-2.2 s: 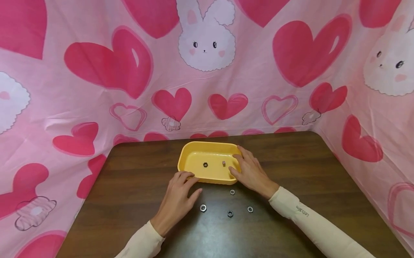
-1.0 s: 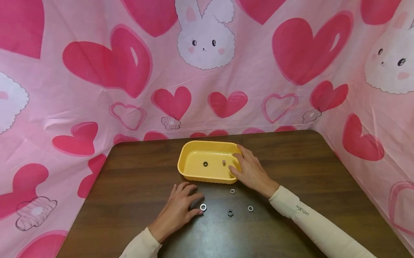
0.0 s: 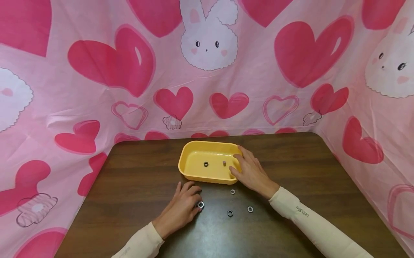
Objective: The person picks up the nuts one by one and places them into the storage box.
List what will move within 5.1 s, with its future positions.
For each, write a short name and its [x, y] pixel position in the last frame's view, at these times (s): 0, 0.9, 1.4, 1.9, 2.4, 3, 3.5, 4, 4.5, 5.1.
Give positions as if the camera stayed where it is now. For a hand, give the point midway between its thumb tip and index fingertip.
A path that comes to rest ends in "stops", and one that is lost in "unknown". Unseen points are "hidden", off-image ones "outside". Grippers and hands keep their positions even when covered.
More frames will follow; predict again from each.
silver hex nut: [201, 205] [195, 191] [194, 184] [194, 180] [192, 176] [191, 173] [194, 169] [197, 167] [200, 167] [202, 165]
left hand: [201, 209] [196, 194] [194, 188] [193, 185] [192, 180] [191, 177] [195, 173] [198, 170] [200, 170] [203, 168]

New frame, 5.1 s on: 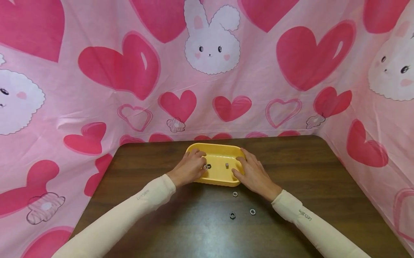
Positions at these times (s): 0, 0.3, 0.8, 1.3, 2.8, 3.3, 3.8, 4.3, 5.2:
silver hex nut: [205, 167] [206, 165] [207, 162] [212, 163] hidden [223, 169] stops
left hand: [206, 170] [206, 167] [207, 165] [213, 165] [223, 170] [224, 167] [215, 164] [201, 161] [193, 160]

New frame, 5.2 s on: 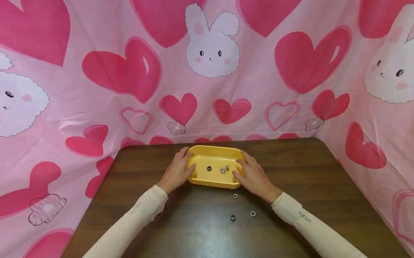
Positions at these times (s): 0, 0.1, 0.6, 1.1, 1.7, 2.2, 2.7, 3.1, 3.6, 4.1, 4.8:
right hand: [235, 169] [235, 169] [235, 169] [235, 169] [245, 177] [250, 185] [251, 196] [253, 202] [255, 210] [254, 213] [253, 215]

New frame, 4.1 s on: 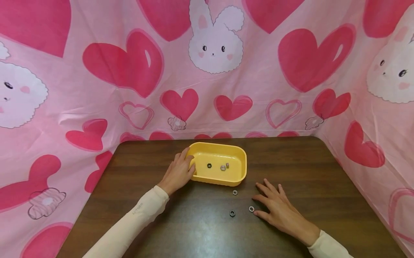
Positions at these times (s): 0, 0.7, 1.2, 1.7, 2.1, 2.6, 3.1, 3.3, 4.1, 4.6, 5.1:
silver hex nut: [252, 209] [252, 209] [250, 208] [252, 208] [255, 204] [256, 200] [256, 195] [256, 190] [252, 185] [251, 181] [249, 176]
right hand: [254, 209] [252, 211] [252, 213] [253, 214] [256, 210] [257, 206] [257, 200] [257, 196] [254, 189] [253, 185] [252, 181]

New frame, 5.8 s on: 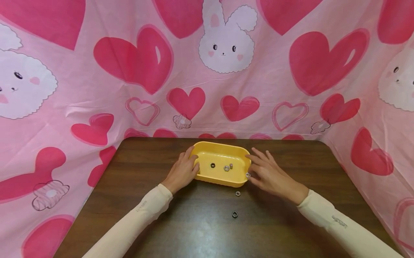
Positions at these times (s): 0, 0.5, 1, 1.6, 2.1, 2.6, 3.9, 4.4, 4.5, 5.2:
silver hex nut: [248, 175] [244, 173] [240, 171] [234, 171] [229, 171] hidden hidden hidden hidden [215, 172]
right hand: [250, 178] [247, 176] [242, 175] [236, 175] [230, 174] [226, 174] [215, 171] stops

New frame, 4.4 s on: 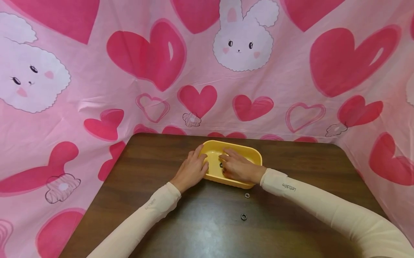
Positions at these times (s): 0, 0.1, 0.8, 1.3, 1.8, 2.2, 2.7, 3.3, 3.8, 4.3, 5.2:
right hand: [224, 173] [224, 173] [226, 173] [232, 172] [238, 175] [241, 181] [245, 191] [250, 203] [249, 212] [248, 218] [246, 223]

